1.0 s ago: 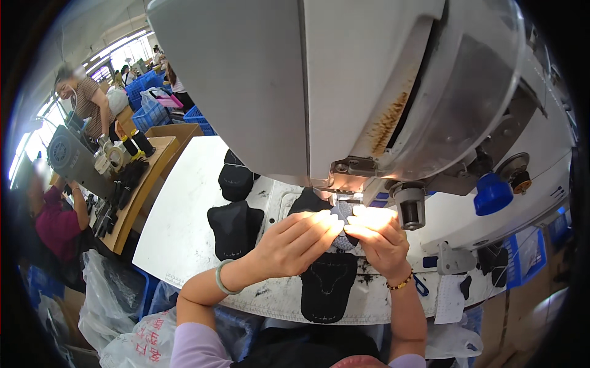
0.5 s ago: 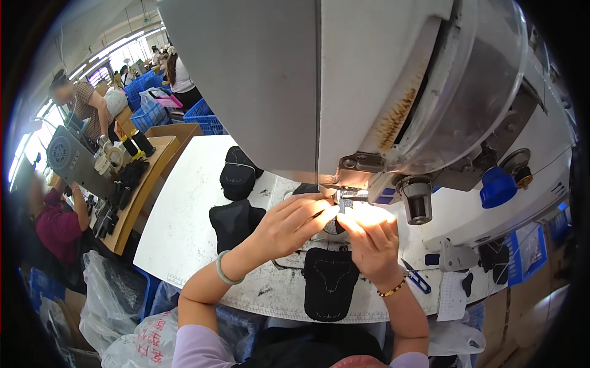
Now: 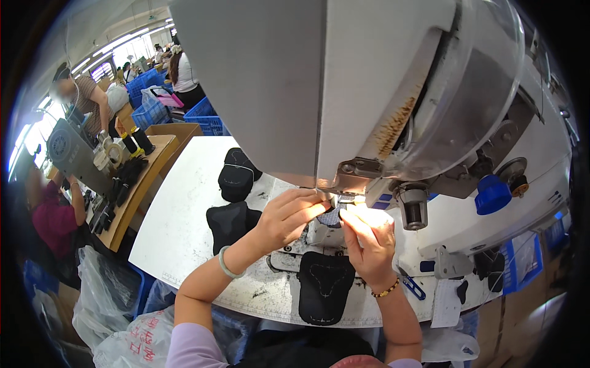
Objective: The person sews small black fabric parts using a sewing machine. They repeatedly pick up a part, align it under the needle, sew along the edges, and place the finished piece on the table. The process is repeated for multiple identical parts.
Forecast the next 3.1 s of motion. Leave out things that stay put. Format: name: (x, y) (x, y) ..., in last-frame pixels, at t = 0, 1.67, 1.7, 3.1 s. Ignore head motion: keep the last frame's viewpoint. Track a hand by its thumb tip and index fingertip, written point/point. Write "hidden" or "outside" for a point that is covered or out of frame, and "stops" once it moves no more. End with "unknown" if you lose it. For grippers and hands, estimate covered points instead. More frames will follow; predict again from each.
black and gray fabric piece: (327, 212) (323, 227) (326, 230) (328, 219)
left hand: (315, 212)/(323, 205) (299, 229)/(323, 212) (299, 233)/(325, 216) (312, 216)/(324, 205)
right hand: (343, 227)/(343, 215) (351, 226)/(352, 219) (354, 226)/(356, 219) (344, 237)/(338, 227)

